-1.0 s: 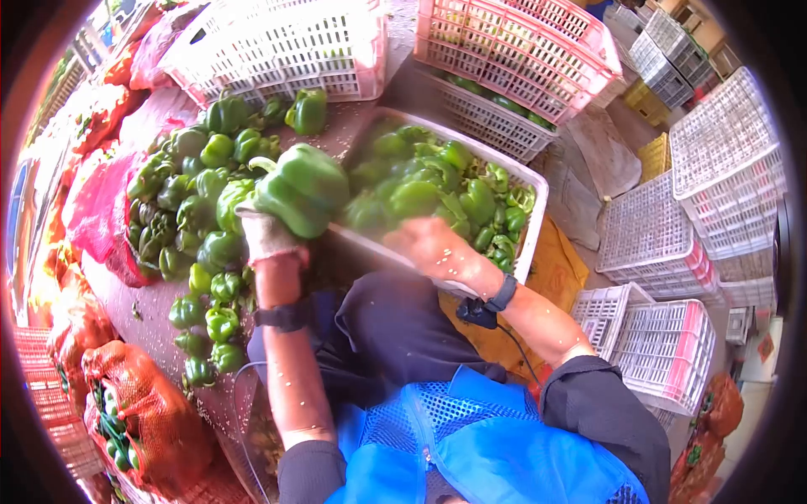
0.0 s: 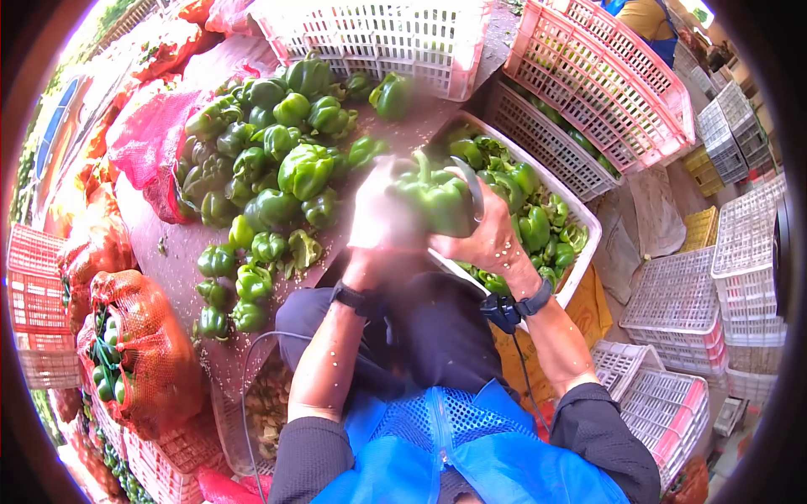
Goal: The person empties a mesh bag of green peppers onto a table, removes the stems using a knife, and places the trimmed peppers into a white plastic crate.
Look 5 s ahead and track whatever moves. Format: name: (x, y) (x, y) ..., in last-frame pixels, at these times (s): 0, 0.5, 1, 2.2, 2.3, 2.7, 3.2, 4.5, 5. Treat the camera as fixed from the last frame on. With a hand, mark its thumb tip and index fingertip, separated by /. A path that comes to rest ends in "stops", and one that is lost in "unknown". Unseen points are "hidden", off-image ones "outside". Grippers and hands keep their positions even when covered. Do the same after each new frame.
large green bell pepper: (435, 202) (425, 214) (423, 213) (420, 210) (428, 214) (439, 232) (446, 222) hidden hidden
small curved knife: (472, 186) (465, 189) (491, 172) (553, 174) (556, 174) hidden hidden (574, 198) (567, 187)
white pepper core: hidden hidden hidden hidden hidden hidden (464, 187) (556, 204) (542, 197)
left hand: (417, 209)/(418, 178) (414, 228)/(417, 200) (399, 185)/(414, 184) (409, 179)/(422, 187) (413, 178)/(429, 192) (443, 212)/(450, 203) (447, 205)/(455, 203) (520, 151)/(519, 148) (514, 138)/(516, 127)
right hand: (434, 241)/(448, 170) (435, 246)/(428, 184) (467, 218)/(461, 210) (537, 205)/(551, 186) (532, 199)/(543, 170) (459, 230)/(449, 197) (463, 199)/(462, 178) (549, 212)/(548, 202) (540, 206)/(554, 191)

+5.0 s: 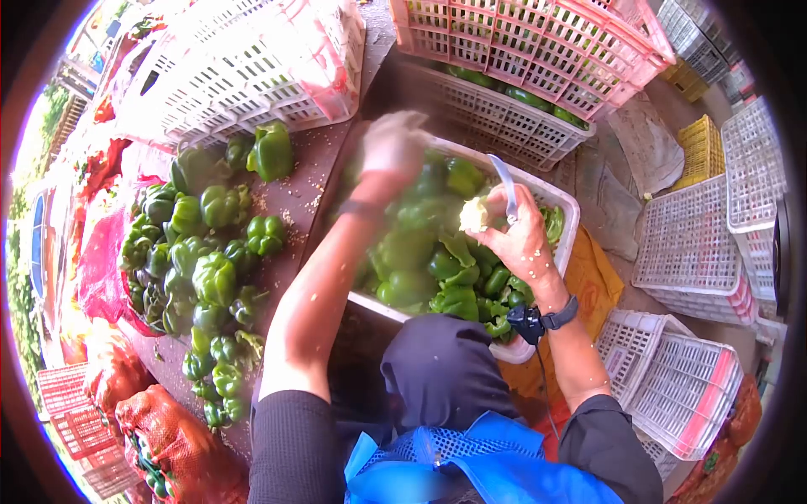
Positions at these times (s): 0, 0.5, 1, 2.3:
small curved knife: (507, 189) (417, 207) (430, 222) (283, 127)
left hand: (425, 139)/(425, 122) (410, 234)/(404, 198) (206, 291)/(190, 262) (176, 377)/(167, 360)
right hand: (474, 229)/(489, 201) (410, 241)/(416, 227) (427, 263)/(439, 249) (269, 155)/(282, 147)

